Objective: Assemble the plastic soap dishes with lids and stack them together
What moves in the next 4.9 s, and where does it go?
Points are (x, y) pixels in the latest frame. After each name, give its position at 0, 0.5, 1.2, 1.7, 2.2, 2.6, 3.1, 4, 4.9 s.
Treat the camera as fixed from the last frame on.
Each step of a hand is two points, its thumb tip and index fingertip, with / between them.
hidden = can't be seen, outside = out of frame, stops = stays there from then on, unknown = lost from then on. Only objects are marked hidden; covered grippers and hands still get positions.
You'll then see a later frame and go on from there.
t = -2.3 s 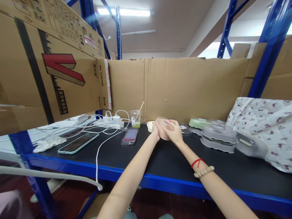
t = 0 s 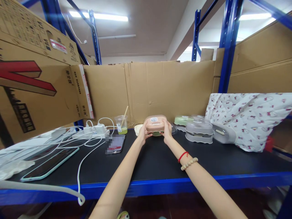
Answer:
pink soap dish: (156, 125) (152, 125) (164, 117) (193, 117) (198, 119) stops
clear plastic lid: (156, 120) (152, 121) (165, 113) (193, 112) (197, 115) stops
cream soap dish insert: (138, 128) (138, 128) (138, 128) (138, 128) (138, 128) (138, 128) (138, 128) (146, 131) (143, 128)
left hand: (146, 122)/(150, 124) (143, 121)/(146, 122) (141, 124)/(145, 124) (144, 127)/(147, 126) (144, 128)/(148, 127) (145, 128)/(148, 127) (145, 127)/(147, 127) (141, 135)/(135, 132) (141, 130)/(139, 127)
right hand: (162, 120)/(164, 121) (150, 123)/(161, 121) (166, 117)/(166, 120) (184, 116)/(197, 120) (189, 119)/(202, 122) (190, 120)/(204, 123) (190, 119)/(206, 122) (153, 137)/(156, 132) (154, 132)/(155, 129)

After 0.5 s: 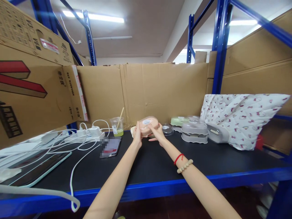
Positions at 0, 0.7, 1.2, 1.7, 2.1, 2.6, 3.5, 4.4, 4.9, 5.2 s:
pink soap dish: (148, 127) (160, 119) (188, 117) (193, 120) stops
clear plastic lid: (148, 123) (161, 114) (188, 113) (192, 115) stops
green soap dish: (152, 130) (152, 130) (152, 130) (152, 130) (152, 130) (152, 130) (152, 131) (152, 130) (141, 128) (140, 127)
cream soap dish insert: (134, 130) (134, 130) (134, 130) (134, 130) (134, 130) (134, 130) (142, 133) (139, 129) hidden hidden
left hand: (138, 123)/(142, 123) (137, 126)/(141, 126) (140, 129)/(143, 128) (140, 129)/(144, 129) (141, 129)/(144, 129) (141, 129)/(143, 129) (137, 137)/(131, 134) (137, 132)/(135, 129) (140, 124)/(144, 125) (140, 125)/(142, 126)
right hand: (146, 125)/(158, 122) (162, 118)/(162, 121) (180, 117)/(192, 120) (184, 119)/(197, 123) (186, 120)/(199, 124) (186, 120)/(201, 122) (149, 139)/(152, 133) (151, 133)/(151, 131) (144, 136)/(143, 131) (142, 135)/(142, 132)

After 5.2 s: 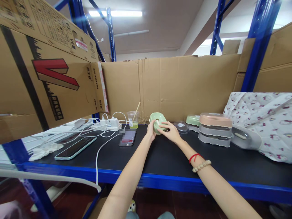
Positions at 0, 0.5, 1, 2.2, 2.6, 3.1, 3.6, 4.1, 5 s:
green soap dish: (158, 122) (164, 124) (162, 127) (161, 126) (162, 125) (163, 125) (164, 125) (166, 126) (163, 125)
clear plastic lid: (182, 127) (182, 127) (182, 127) (169, 122) (164, 123) (164, 122) (164, 120) (167, 121) (164, 121)
right hand: (158, 130)/(158, 127) (165, 119)/(166, 122) (168, 121)/(167, 124) (166, 124)/(166, 118) (160, 131)/(161, 121) (169, 119)/(166, 120) (172, 119)/(168, 120) (176, 117)/(171, 120) (169, 117)/(168, 118)

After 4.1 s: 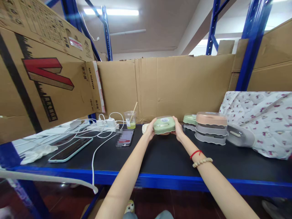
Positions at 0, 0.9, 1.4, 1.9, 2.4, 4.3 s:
green soap dish: (164, 126) (160, 125) (177, 111) (212, 108) (212, 110) (213, 110)
clear plastic lid: (164, 120) (161, 120) (177, 109) (212, 103) (212, 105) (214, 106)
pink soap dish: (165, 133) (165, 133) (165, 133) (165, 133) (165, 133) (157, 127)
right hand: (173, 117)/(168, 119) (166, 117)/(165, 118) (183, 111)/(188, 105) (222, 99)/(218, 103) (230, 100)/(223, 103) (160, 121)/(163, 121)

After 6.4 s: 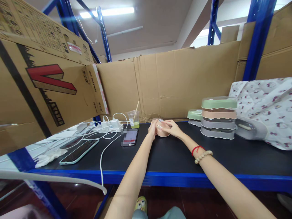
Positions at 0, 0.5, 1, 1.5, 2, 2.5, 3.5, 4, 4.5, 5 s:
pink soap dish: (162, 130) (162, 127) (163, 126) (184, 123) hidden hidden (181, 122) (178, 126) stops
clear plastic lid: (162, 124) (161, 123) (163, 122) (184, 121) (180, 122) (176, 124) (181, 121) (177, 124) (177, 116) (180, 127)
left hand: (157, 121)/(156, 124) (156, 120)/(158, 123) (153, 119)/(158, 122) (158, 124)/(161, 125) (158, 124)/(161, 125) (160, 124)/(163, 125) (160, 126)/(163, 126) (159, 125)/(163, 125) (160, 125)/(163, 124) (170, 129)/(172, 128)
right hand: (160, 129)/(160, 123) (163, 123)/(165, 121) (165, 119)/(167, 120) (178, 123)/(190, 120) (184, 120)/(184, 113) (175, 131)/(174, 120) (180, 129)/(182, 120) (176, 131)/(178, 120) (176, 122)/(179, 117) (174, 126)/(178, 123)

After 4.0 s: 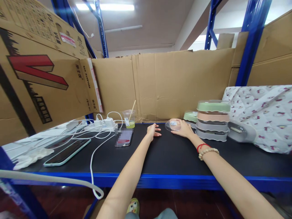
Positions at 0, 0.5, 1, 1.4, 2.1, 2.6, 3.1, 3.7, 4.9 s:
pink soap dish: (176, 126) (176, 126) (176, 126) (178, 132) (170, 130) (169, 129) (170, 129) (171, 129) (182, 125)
clear plastic lid: (173, 125) (174, 117) (175, 129) (175, 120) (168, 126) (168, 126) (168, 126) (168, 126) (180, 122)
left hand: (155, 126)/(159, 126) (156, 126)/(159, 125) (166, 130)/(168, 129) (176, 140)/(169, 124) (170, 137)/(157, 123) (169, 137)/(159, 123) (168, 137)/(161, 124) (168, 137)/(160, 122) (168, 135)/(158, 124)
right hand: (172, 132)/(174, 121) (172, 123)/(175, 118) (170, 127)/(174, 125) (172, 122)/(175, 117) (167, 130)/(168, 123) (165, 132)/(167, 123) (166, 133)/(166, 123) (166, 130)/(166, 123) (180, 128)/(178, 122)

